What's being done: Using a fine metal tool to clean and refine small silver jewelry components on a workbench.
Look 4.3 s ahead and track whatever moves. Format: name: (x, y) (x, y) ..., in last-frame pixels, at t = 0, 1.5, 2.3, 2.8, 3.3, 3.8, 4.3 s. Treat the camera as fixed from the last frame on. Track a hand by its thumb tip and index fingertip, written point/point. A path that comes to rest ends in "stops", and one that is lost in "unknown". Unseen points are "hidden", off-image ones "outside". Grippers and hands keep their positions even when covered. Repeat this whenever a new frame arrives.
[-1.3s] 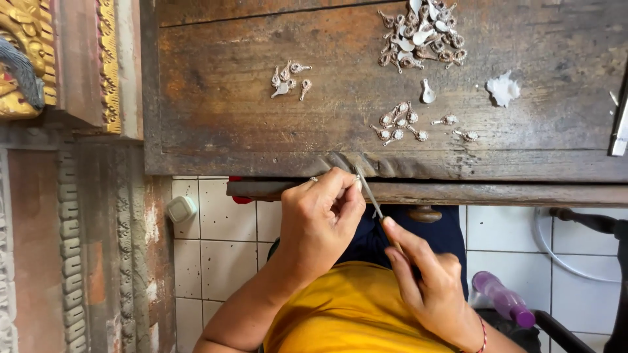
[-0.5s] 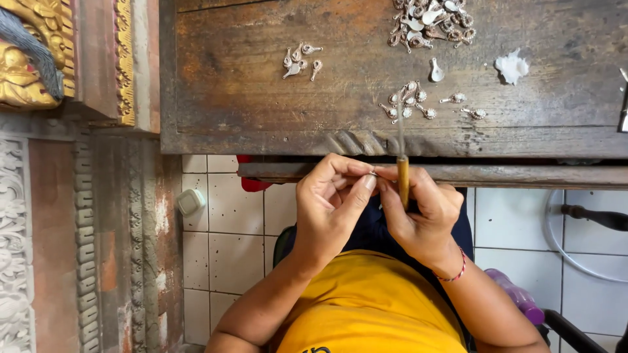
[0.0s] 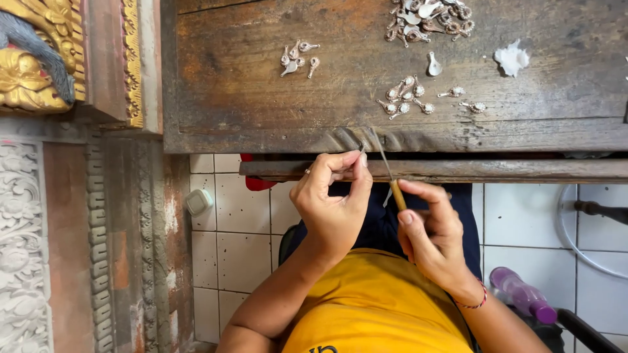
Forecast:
needle file with wooden handle: (397, 192) (412, 173) (411, 187) (397, 181) (415, 203) (393, 171) (410, 157)
small silver teardrop component: (362, 149) (370, 172) (368, 154) (365, 150) (369, 146) stops
left hand: (360, 157)/(356, 157) (369, 184)/(368, 170) (362, 160)/(366, 162) (361, 152)/(366, 159) stops
right hand: (409, 214)/(403, 183) (401, 185)/(401, 162) (414, 215)/(426, 175) (428, 204)/(399, 185) (436, 233)/(420, 192) (414, 203)/(400, 172) (427, 196)/(421, 160)

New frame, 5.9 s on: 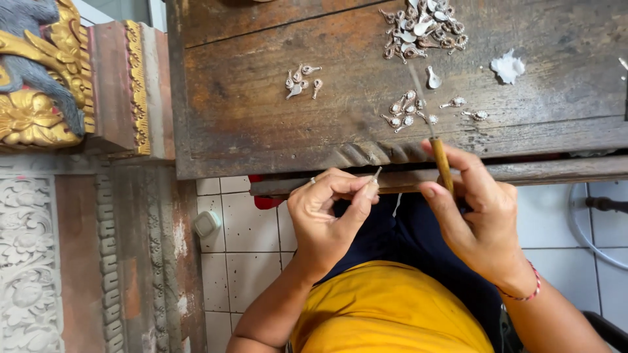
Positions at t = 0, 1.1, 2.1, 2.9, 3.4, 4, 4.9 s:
needle file with wooden handle: (439, 151) (420, 140) (409, 210) (409, 218) (416, 214) (406, 194) (402, 185)
left hand: (373, 186)/(371, 188) (376, 182)/(380, 183) (373, 173)/(371, 173) (373, 169)/(375, 176) (371, 168)/(375, 178) (372, 166)/(373, 192) (368, 168)/(373, 181)
right hand: (427, 185)/(433, 151) (405, 173)/(396, 170) (423, 231)/(410, 199) (426, 237)/(409, 209) (433, 232)/(415, 204) (416, 215)/(403, 186) (424, 221)/(410, 190)

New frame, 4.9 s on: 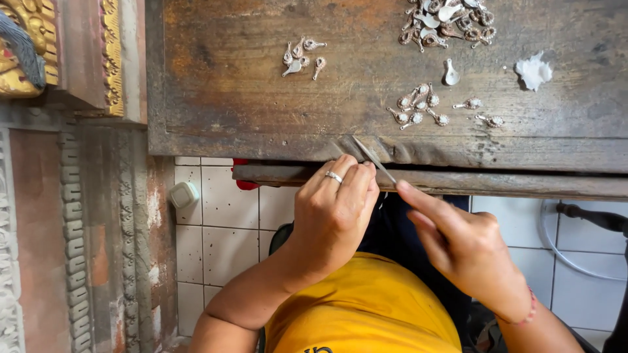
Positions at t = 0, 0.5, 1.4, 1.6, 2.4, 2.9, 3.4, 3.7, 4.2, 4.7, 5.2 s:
needle file with wooden handle: (396, 183) (390, 178) (426, 148) (419, 196) (404, 202) (404, 191) (401, 192) (407, 204) (399, 184) (414, 169) (402, 200)
small silver teardrop component: hidden hidden (375, 176) (371, 164) (376, 163) (371, 165) (370, 163) (372, 160) (370, 160) (370, 156) (370, 155)
left hand: (365, 164)/(369, 178) (362, 161)/(364, 188) (367, 184)/(362, 191) (365, 172)/(361, 178) (362, 169)/(360, 190) (363, 170)/(359, 189) (358, 169)/(356, 187) stops
right hand: (414, 222)/(404, 190) (414, 214)/(396, 186) (398, 179)/(400, 165) (425, 221)/(433, 186) (424, 240)/(412, 211) (429, 220)/(409, 197) (425, 224)/(406, 200) (430, 246)/(417, 214) (422, 216)/(402, 192) (430, 207)/(418, 176) (440, 238)/(407, 209)

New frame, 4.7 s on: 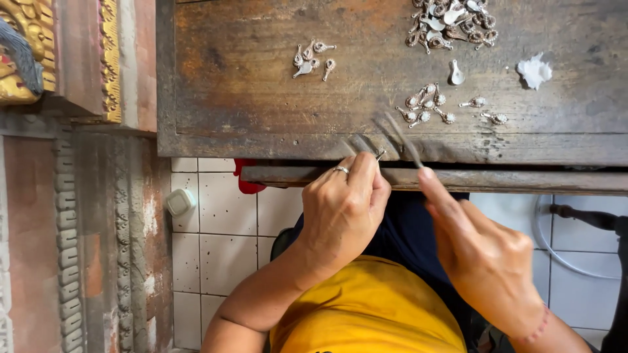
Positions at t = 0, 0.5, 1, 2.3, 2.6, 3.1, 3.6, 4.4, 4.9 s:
needle file with wooden handle: (420, 168) (408, 198) (456, 155) (474, 156) (467, 154) (469, 158) (467, 159) (452, 167) (440, 166)
small silver teardrop component: (379, 155) (379, 154) (402, 178) (434, 182) (439, 184) (427, 186) (422, 186) (410, 180) (401, 179)
left hand: (366, 166)/(368, 183) (365, 166)/(367, 185) (403, 185)/(389, 197) (434, 185)/(431, 178) (443, 193)/(440, 168) (425, 191)/(428, 183) (422, 191)/(421, 184) (414, 186)/(411, 181) (409, 189)/(398, 197)
right hand: (436, 205)/(424, 174) (446, 236)/(414, 207) (421, 177)/(419, 162) (441, 182)/(433, 180) (446, 186)/(435, 185) (444, 192)/(430, 196) (441, 189)/(425, 195) (424, 190)/(418, 189) (415, 190)/(409, 191)

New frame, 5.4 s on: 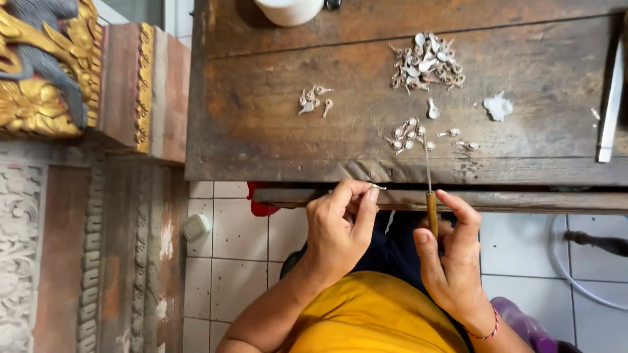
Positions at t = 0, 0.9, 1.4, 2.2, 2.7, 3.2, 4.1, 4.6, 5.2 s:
needle file with wooden handle: (432, 203) (396, 216) (386, 196) (563, 120) (482, 145) (401, 123) (457, 164) (437, 186) (407, 221)
small silver teardrop component: (377, 186) (374, 187) hidden hidden (318, 110) stops
small silver teardrop component: (396, 144) (396, 144) (396, 144) (396, 144) (396, 144) (401, 162) (410, 196) (379, 202) (373, 180)
left hand: (373, 192)/(371, 197) (372, 189)/(371, 204) (375, 194)/(367, 206) (315, 115)/(319, 81) (287, 117)/(289, 135) (308, 157)/(310, 147) (400, 203)/(393, 203) (372, 206)/(372, 206) (367, 187)/(370, 186)
right hand: (424, 231)/(441, 196) (402, 238)/(396, 206) (402, 235)/(395, 199) (548, 150)/(582, 101) (448, 154)/(459, 166) (406, 156)/(407, 151) (422, 191)/(423, 193) (408, 207)/(407, 194) (424, 254)/(413, 226)

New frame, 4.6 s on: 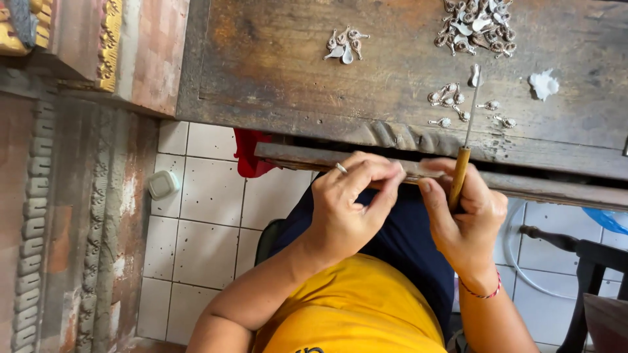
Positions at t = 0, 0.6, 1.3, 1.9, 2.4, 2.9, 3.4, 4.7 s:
needle file with wooden handle: (462, 160) (417, 195) (426, 156) (412, 195) (412, 186) (421, 166) (427, 198) (412, 171)
small silver teardrop component: (400, 170) (394, 146) (398, 145) (395, 147) (395, 149) (398, 145) (399, 148) (397, 150)
left hand: (398, 171)/(399, 171) (390, 152)/(396, 150) (391, 148)/(395, 152) (393, 149)/(395, 153) (396, 147)/(392, 163) (395, 145)/(392, 155) (393, 151)/(395, 156) (393, 147)/(392, 160)
right hand: (426, 179)/(427, 166) (428, 230)/(424, 200) (435, 186)/(431, 159) (417, 228)/(420, 199) (422, 223)/(416, 192) (427, 201)/(431, 175) (431, 227)/(437, 203) (429, 202)/(414, 175)

